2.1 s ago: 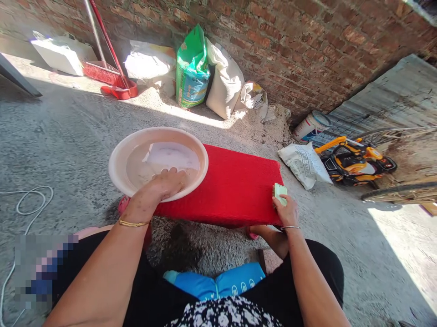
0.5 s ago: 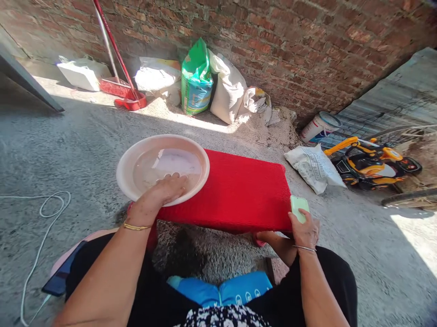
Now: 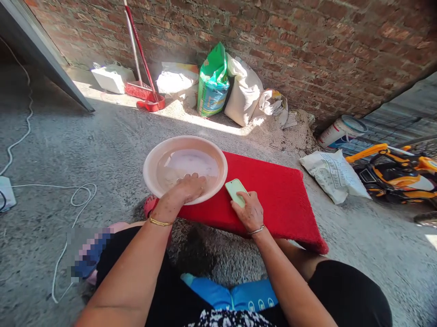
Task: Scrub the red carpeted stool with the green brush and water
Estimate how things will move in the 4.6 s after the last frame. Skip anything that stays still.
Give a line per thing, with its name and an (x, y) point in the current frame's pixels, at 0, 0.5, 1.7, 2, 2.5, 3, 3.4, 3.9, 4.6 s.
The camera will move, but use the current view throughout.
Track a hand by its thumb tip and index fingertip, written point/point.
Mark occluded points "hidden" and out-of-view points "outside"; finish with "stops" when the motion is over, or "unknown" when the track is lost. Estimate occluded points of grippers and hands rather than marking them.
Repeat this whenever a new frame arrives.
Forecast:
light green scrub brush: (238, 193) (243, 184) (258, 177) (237, 170) (240, 168) (229, 155) (267, 161) (245, 155) (309, 173)
right hand: (234, 202)/(236, 194) (236, 191)/(240, 184) (250, 181)/(255, 177) (235, 177)/(239, 172) (238, 175)/(242, 170) (225, 161)/(230, 158) (261, 166)/(266, 164) (241, 160)/(245, 158) (300, 172)/(304, 174)

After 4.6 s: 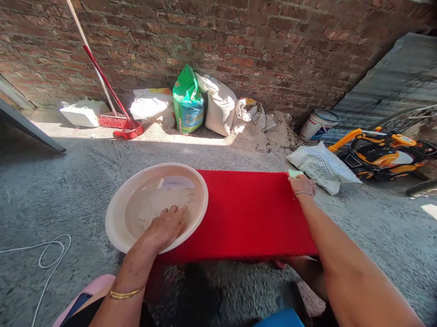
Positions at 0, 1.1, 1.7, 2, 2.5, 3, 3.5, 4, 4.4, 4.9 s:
light green scrub brush: (296, 175) (301, 189) (309, 196) (288, 188) (285, 182) (284, 180) (286, 182) (281, 182) (225, 168) (301, 174)
right hand: (288, 177)/(292, 177) (294, 193)/(299, 193) (302, 198)/(305, 198) (284, 193)/(287, 191) (283, 187)/(285, 184) (280, 186)/(283, 183) (282, 186)/(285, 184) (277, 186)/(280, 184) (223, 175)/(225, 170) (292, 173)/(296, 178)

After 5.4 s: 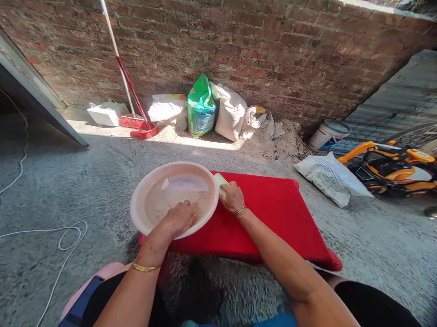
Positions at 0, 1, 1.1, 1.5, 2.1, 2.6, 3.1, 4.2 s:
light green scrub brush: (221, 184) (231, 195) (244, 196) (236, 199) (249, 200) (243, 200) (241, 199) (250, 203)
right hand: (217, 193)/(220, 188) (229, 205)/(232, 198) (238, 203)/(242, 197) (232, 208)/(236, 201) (243, 206)/(247, 201) (239, 207)/(242, 202) (237, 207)/(240, 202) (246, 211)/(250, 206)

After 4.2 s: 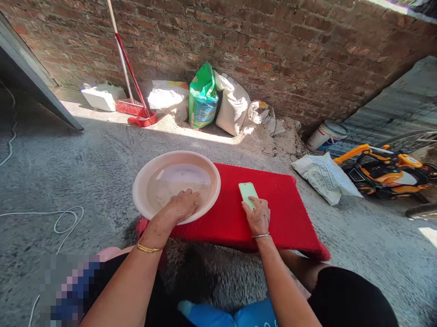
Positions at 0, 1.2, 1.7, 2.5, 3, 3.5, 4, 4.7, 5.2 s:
light green scrub brush: (249, 195) (227, 203) (226, 205) (249, 204) (252, 205) (223, 203) (222, 200) (222, 202) (236, 209)
right hand: (245, 203)/(248, 198) (225, 213)/(227, 207) (223, 216)/(225, 208) (244, 212)/(247, 208) (246, 210)/(251, 206) (217, 208)/(224, 206) (217, 198)/(218, 197) (223, 199)/(224, 198) (241, 205)/(241, 204)

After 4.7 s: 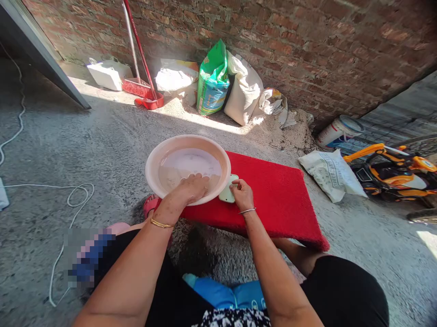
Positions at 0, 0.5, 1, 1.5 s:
light green scrub brush: (229, 189) (243, 196) (250, 202) (258, 207)
right hand: (230, 186)/(231, 185) (248, 193)/(248, 192) (256, 199)/(254, 198) (263, 204)/(261, 203)

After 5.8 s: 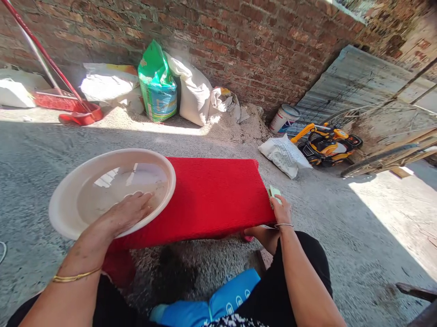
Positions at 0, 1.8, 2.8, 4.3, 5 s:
light green scrub brush: (275, 194) (226, 207) (193, 182) (249, 164) (237, 170)
right hand: (272, 196)/(273, 196) (219, 217)/(228, 209) (188, 191)/(193, 184) (244, 167)/(247, 168) (230, 174)/(236, 172)

